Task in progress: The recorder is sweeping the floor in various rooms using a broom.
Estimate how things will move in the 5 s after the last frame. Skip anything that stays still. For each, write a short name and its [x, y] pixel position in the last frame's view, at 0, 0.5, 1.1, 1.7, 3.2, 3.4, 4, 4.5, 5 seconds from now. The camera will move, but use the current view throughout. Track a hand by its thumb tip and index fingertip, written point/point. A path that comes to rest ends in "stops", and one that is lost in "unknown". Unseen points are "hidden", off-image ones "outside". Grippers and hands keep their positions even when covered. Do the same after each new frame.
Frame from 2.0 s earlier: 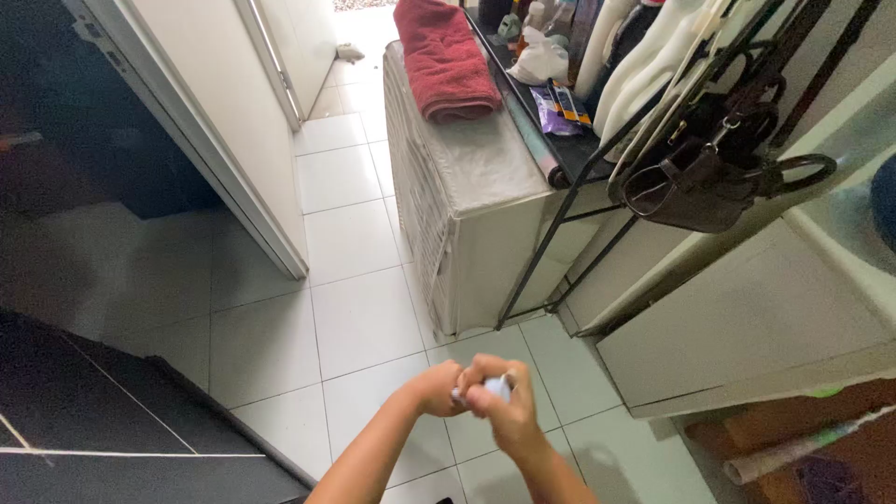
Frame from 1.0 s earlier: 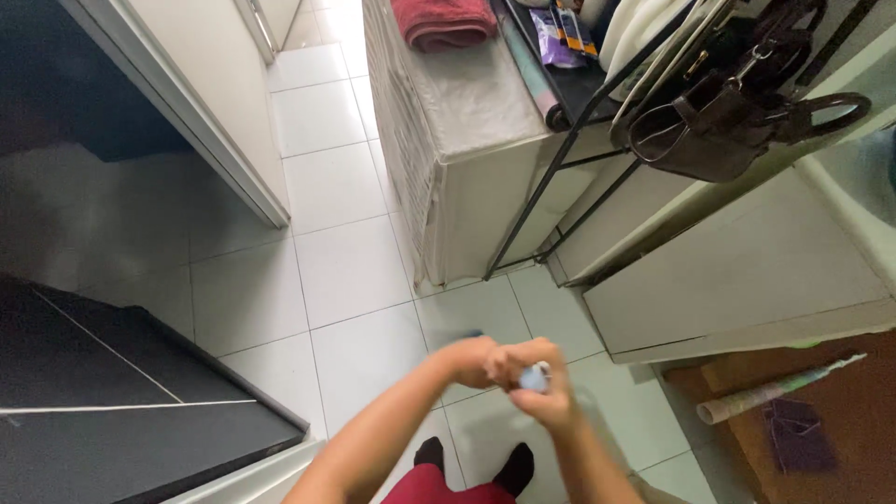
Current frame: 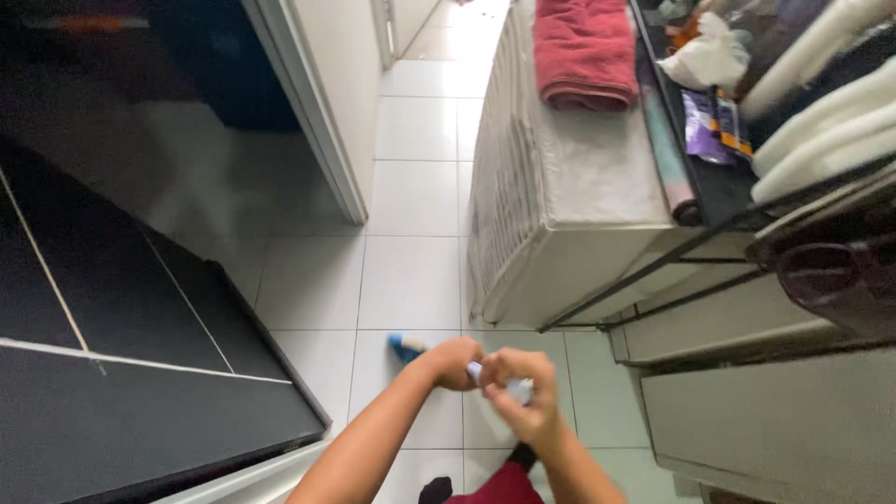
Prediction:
broom with blue bristles and pale blue handle: [472, 370] [472, 249] [446, 481] outside [345, 315] [374, 270] [352, 269] [346, 180] [393, 211]
left hand: [482, 386]/[477, 378] [511, 259]/[500, 265] [473, 385]/[478, 386] outside [386, 290]/[385, 294] [409, 256]/[406, 259] [392, 274]/[395, 267] [392, 215]/[392, 204] [422, 240]/[429, 236]
right hand: [493, 390]/[503, 374] [534, 283]/[539, 278] [510, 295]/[509, 299] outside [419, 256]/[429, 259] [418, 245]/[419, 251] [391, 208]/[409, 216] [374, 221]/[383, 215] [396, 188]/[407, 181]

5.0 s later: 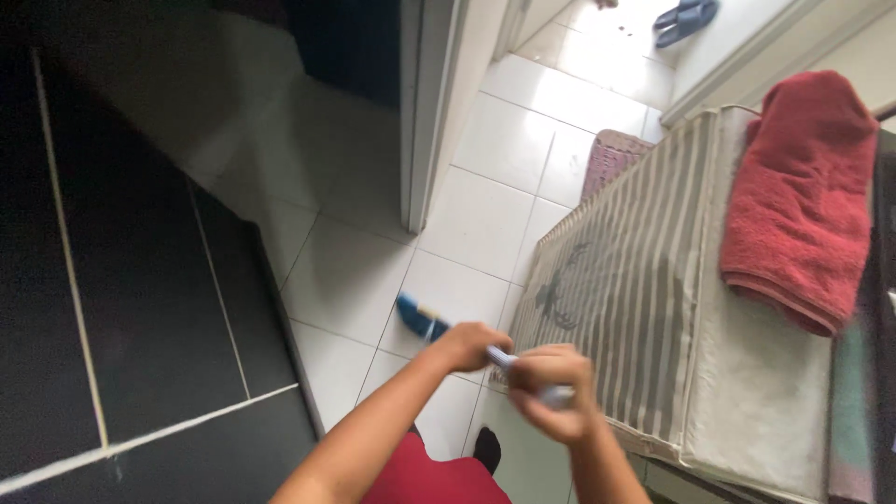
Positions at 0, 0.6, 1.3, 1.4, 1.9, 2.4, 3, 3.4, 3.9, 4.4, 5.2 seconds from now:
broom with blue bristles and pale blue handle: [484, 349] [509, 319] [531, 277] [542, 277] [566, 338] [577, 210] [549, 182] [580, 86] [575, 127] [622, 58] [673, 6]
left hand: [494, 357]/[503, 354] [579, 346]/[558, 344] [550, 322]/[545, 312] [572, 321]/[567, 312] [592, 365]/[581, 358] [586, 252]/[574, 248] [554, 233]/[545, 229] [593, 142]/[578, 146] [569, 188]/[560, 185] [632, 127]/[619, 124] [669, 72]/[660, 73]
right hand: [520, 400]/[538, 397] [660, 411]/[657, 407] [543, 355]/[547, 354] [578, 356]/[574, 346] [637, 355]/[642, 371] [586, 284]/[597, 287] [593, 195]/[589, 194] [611, 126]/[607, 132] [581, 137]/[589, 142] [726, 25]/[719, 38] outside

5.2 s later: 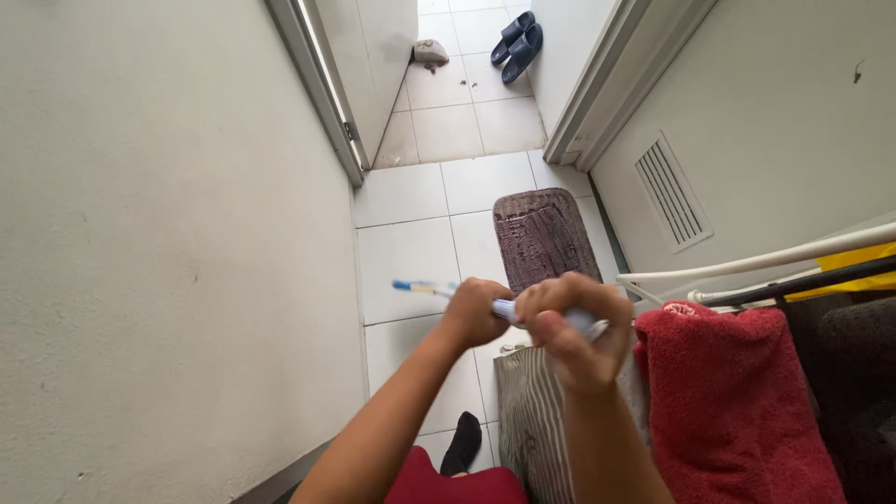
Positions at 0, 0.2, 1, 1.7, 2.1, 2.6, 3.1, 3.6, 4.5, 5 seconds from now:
broom with blue bristles and pale blue handle: [473, 301] [519, 333] [438, 210] [387, 154] [405, 192] [389, 130] [408, 171] [407, 122] [404, 138] [406, 143]
left hand: [516, 311]/[507, 311] [539, 336]/[528, 337] [486, 238]/[477, 243] [431, 193]/[418, 202] [438, 225]/[428, 221] [416, 169]/[404, 169] [436, 215]/[440, 207] [457, 177]/[440, 178] [441, 180]/[431, 188] [426, 183]/[420, 178]
right hand: [551, 319]/[554, 333] [562, 286]/[549, 281] [511, 169]/[506, 168] [401, 180]/[404, 191] [432, 128]/[440, 143] [380, 167]/[386, 171] [425, 165]/[435, 166] [450, 154]/[469, 157] [436, 188]/[449, 185] [409, 183]/[421, 185]

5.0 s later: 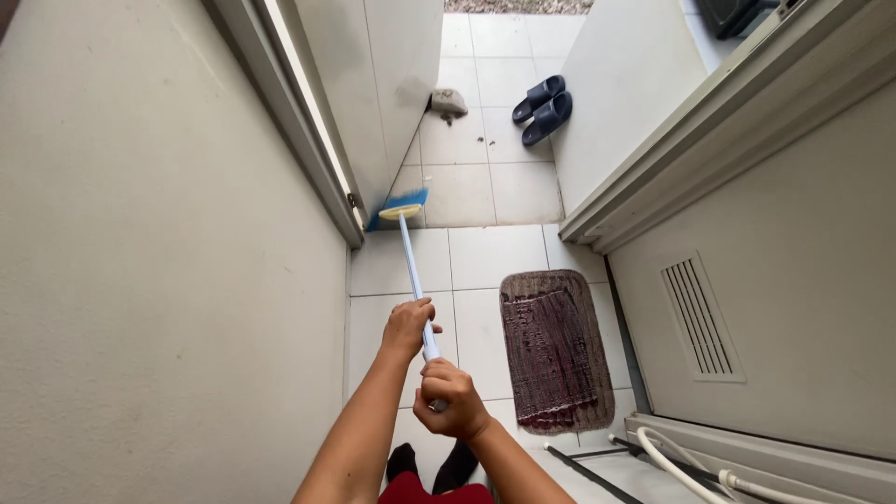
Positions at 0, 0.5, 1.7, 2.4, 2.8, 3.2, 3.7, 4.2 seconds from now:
broom with blue bristles and pale blue handle: [419, 297] [470, 387] [496, 295] [508, 287] [542, 310] [524, 285] [467, 372] [413, 300]
left hand: [436, 322]/[429, 314] [482, 403]/[476, 400] [496, 341]/[500, 335] [500, 330]/[512, 326] [528, 342]/[531, 339] [519, 313]/[521, 310] [483, 391]/[490, 377] [426, 326]/[425, 320]
right hand: [419, 392]/[434, 402] [502, 420]/[511, 427] [488, 365]/[492, 365] [502, 353]/[510, 361] [518, 342]/[526, 352] [520, 354]/[530, 361] [524, 388]/[553, 401] [404, 387]/[422, 396]

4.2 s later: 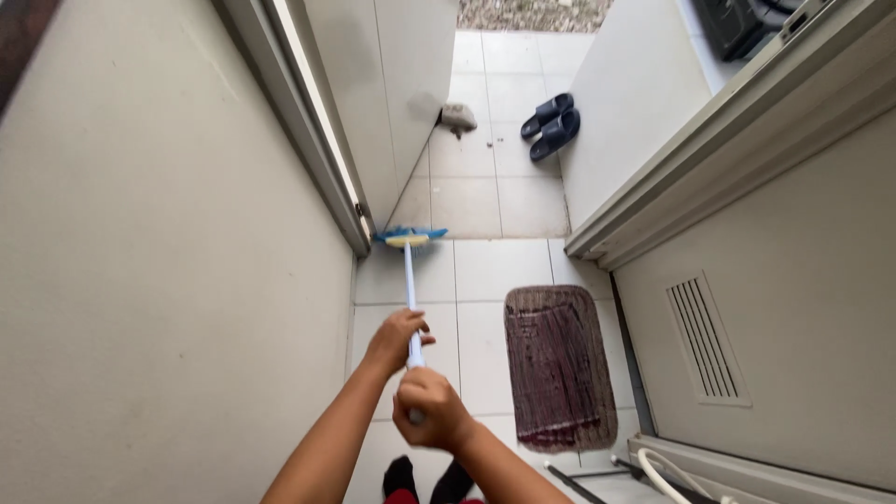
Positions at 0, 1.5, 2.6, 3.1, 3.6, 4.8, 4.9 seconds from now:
broom with blue bristles and pale blue handle: [412, 308] [476, 321] [425, 332] [390, 496] outside outside outside
left hand: [425, 334]/[424, 328] [474, 352]/[478, 348] [442, 358]/[435, 357] [422, 468]/[430, 453] outside outside outside
right hand: [398, 393]/[415, 402] [446, 386]/[461, 395] [415, 425]/[427, 433] outside outside unknown

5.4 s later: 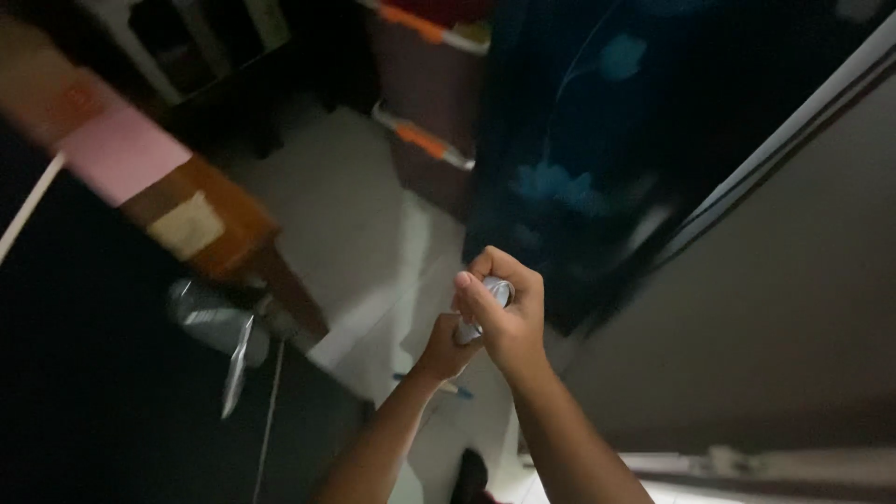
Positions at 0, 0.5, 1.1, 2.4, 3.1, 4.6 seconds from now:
broom with blue bristles and pale blue handle: [458, 343] [638, 201] [727, 159] [793, 167] [800, 165] [429, 69]
left hand: [496, 335]/[488, 332] [680, 222]/[686, 203] [833, 128]/[861, 115] outside outside [461, 99]/[456, 107]
right hand: [459, 277]/[471, 298] [716, 83]/[709, 114] outside outside outside outside

